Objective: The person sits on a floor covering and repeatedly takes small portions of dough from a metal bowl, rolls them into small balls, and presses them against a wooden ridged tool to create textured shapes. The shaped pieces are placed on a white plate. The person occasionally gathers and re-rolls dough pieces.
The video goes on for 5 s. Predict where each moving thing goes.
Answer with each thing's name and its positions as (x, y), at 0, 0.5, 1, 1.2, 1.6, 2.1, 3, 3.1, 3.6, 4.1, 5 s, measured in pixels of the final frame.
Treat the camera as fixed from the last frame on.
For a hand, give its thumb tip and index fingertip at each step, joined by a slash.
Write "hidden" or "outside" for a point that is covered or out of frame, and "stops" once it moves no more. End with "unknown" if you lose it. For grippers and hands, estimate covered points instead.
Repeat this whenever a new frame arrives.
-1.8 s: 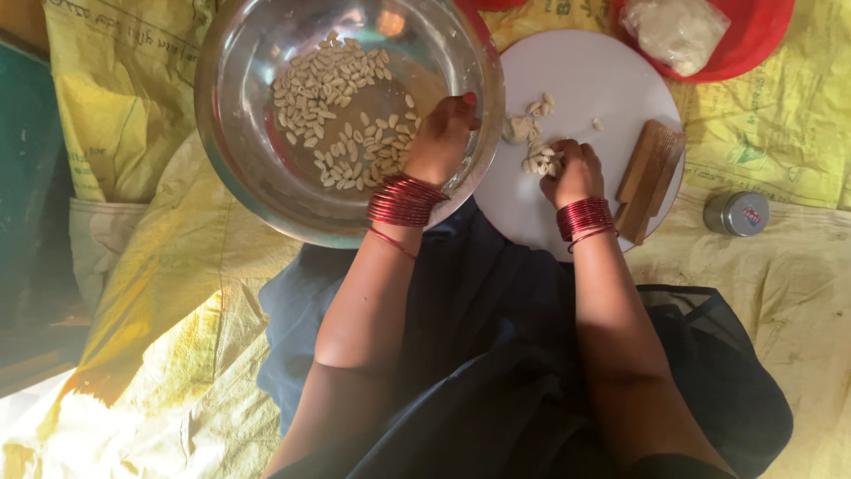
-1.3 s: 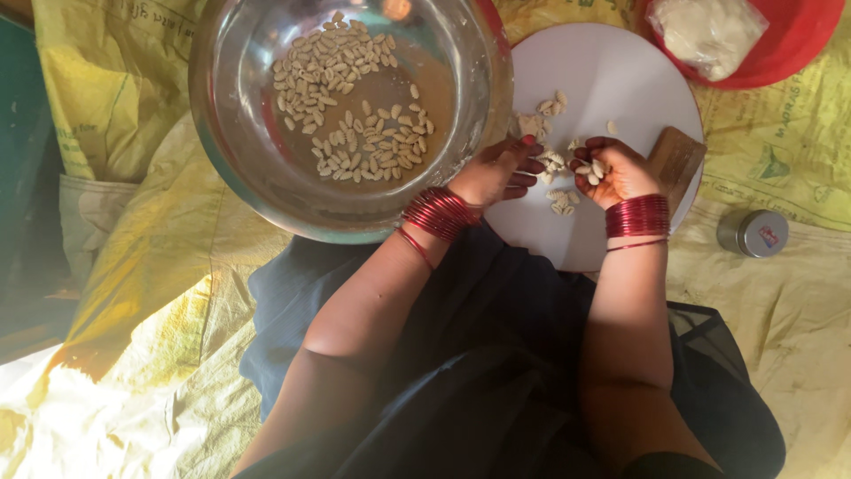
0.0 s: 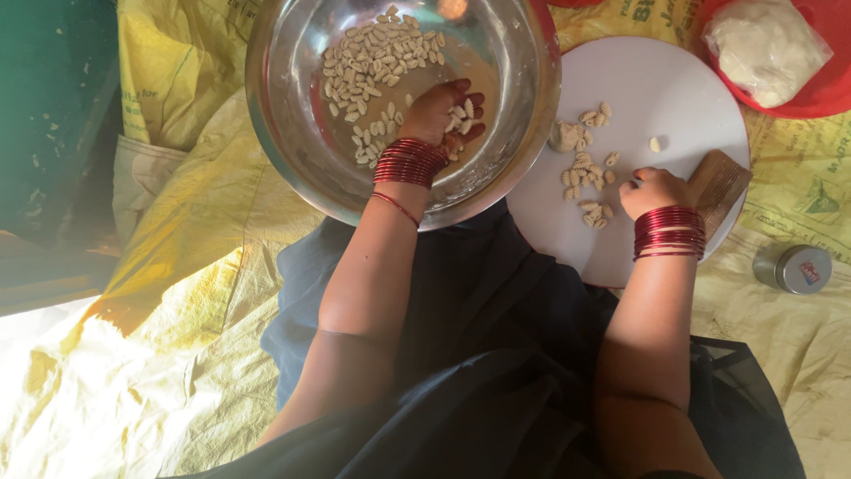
left hand: (466, 87)/(472, 84) (477, 105)/(475, 93) (453, 94)/(453, 80) (471, 121)/(473, 110) (452, 94)/(447, 75) (410, 78)/(417, 81) (361, 76)/(367, 66) (374, 83)/(377, 69) (396, 92)/(401, 69) (381, 78)/(383, 67) (371, 90)/(365, 75)

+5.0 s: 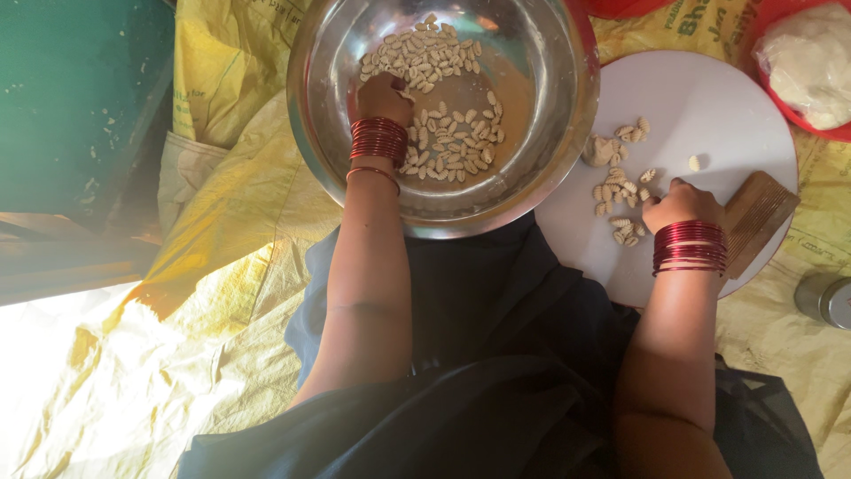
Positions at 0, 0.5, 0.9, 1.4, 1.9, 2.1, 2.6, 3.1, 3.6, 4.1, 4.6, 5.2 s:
left hand: (408, 100)/(402, 86) (398, 108)/(405, 104) (402, 101)/(408, 93) (411, 115)/(403, 110) (396, 98)/(408, 93) (395, 100)/(403, 100) (450, 117)/(465, 94) (443, 114)/(450, 113) (462, 128)/(487, 117) (461, 126)/(478, 111) (461, 123)/(471, 110) (454, 116)/(473, 100)
right hand: (651, 200)/(672, 199) (651, 200)/(674, 199) (652, 199)/(673, 201) (651, 199)/(674, 200) (651, 199)/(674, 199) (651, 200)/(674, 199) (650, 199)/(674, 199) (648, 200)/(672, 198) (648, 199)/(673, 198) (649, 200)/(673, 200) (650, 202)/(675, 201) (698, 177)/(718, 152)

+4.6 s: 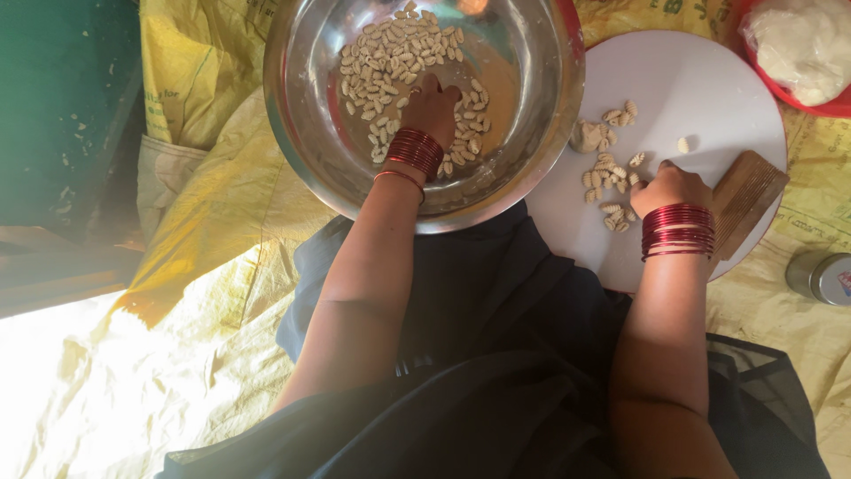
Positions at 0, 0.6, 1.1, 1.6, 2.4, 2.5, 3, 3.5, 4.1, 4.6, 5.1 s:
handful of ridged dough pieces: (608, 174) (608, 174) (608, 174) (601, 179) (619, 181) (619, 183) (613, 187) (618, 193) (607, 190) (509, 86) (449, 66)
small pale dough piece: (683, 145) (683, 145) (648, 135) hidden hidden hidden hidden hidden hidden hidden hidden
left hand: (446, 113)/(455, 99) (438, 105)/(457, 88) (446, 104)/(457, 82) (447, 103)/(461, 86) (577, 216)/(580, 171) (581, 218)/(577, 173) (594, 202)/(601, 169) (596, 171)/(607, 168) (601, 162)/(617, 169) (500, 62)/(510, 47) (457, 70)/(454, 50)
right hand: (639, 185)/(663, 183) (685, 158)/(704, 132) (643, 130)/(641, 99) (634, 169)/(607, 153) (609, 221)/(656, 173) (612, 217)/(649, 166) (612, 208)/(625, 163) (632, 199)/(628, 173) (669, 199)/(667, 182) (655, 214)/(662, 170) (660, 216)/(675, 169)

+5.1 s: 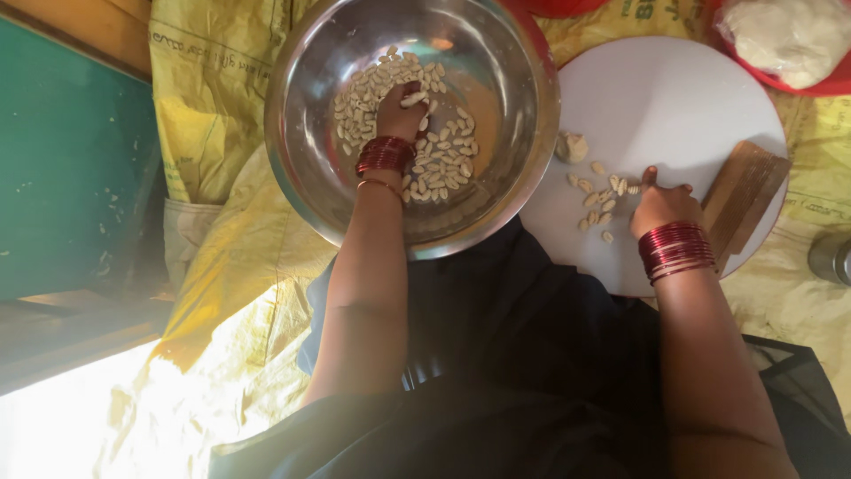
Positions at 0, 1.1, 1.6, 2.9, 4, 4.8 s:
left hand: (424, 106)/(420, 89) (390, 101)/(394, 88) (385, 111)/(388, 101) (413, 92)/(415, 81) (432, 92)/(442, 64) (446, 123)/(480, 84)

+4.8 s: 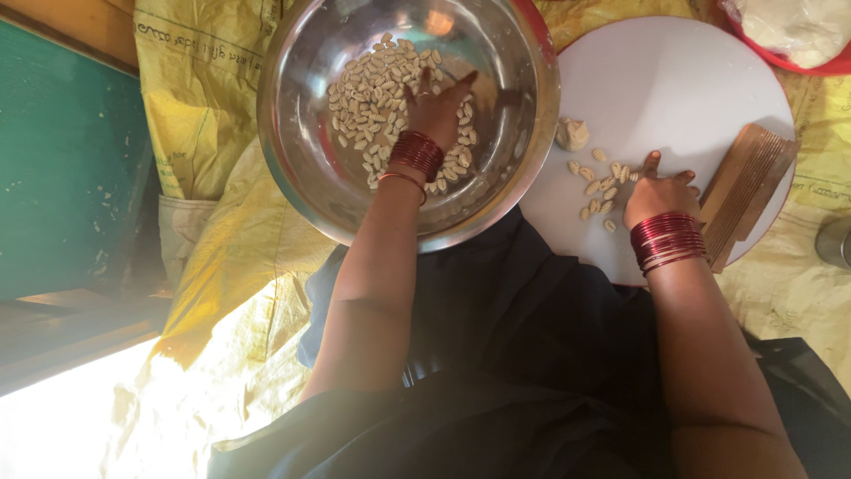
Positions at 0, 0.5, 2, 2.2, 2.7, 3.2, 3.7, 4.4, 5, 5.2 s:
left hand: (443, 113)/(477, 71) (437, 111)/(471, 62) (427, 113)/(441, 66) (425, 113)/(449, 62) (391, 131)/(413, 90) (384, 129)/(403, 102) (372, 121)/(383, 101) (397, 136)/(411, 116) (403, 129)/(415, 112) (407, 127)/(415, 110)

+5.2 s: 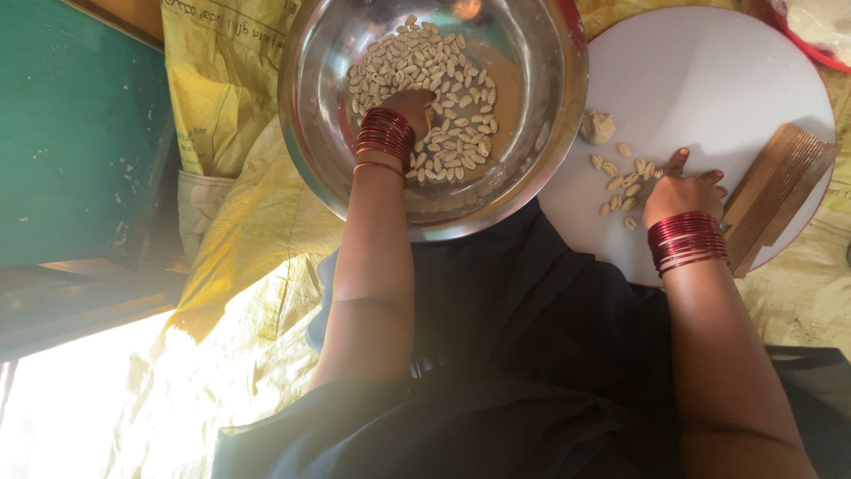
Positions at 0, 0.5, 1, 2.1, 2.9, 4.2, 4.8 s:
left hand: (424, 114)/(432, 96) (417, 119)/(432, 92) (418, 118)/(431, 97) (406, 116)/(413, 89) (401, 107)/(417, 86) (413, 108)/(438, 78) (455, 125)/(486, 93)

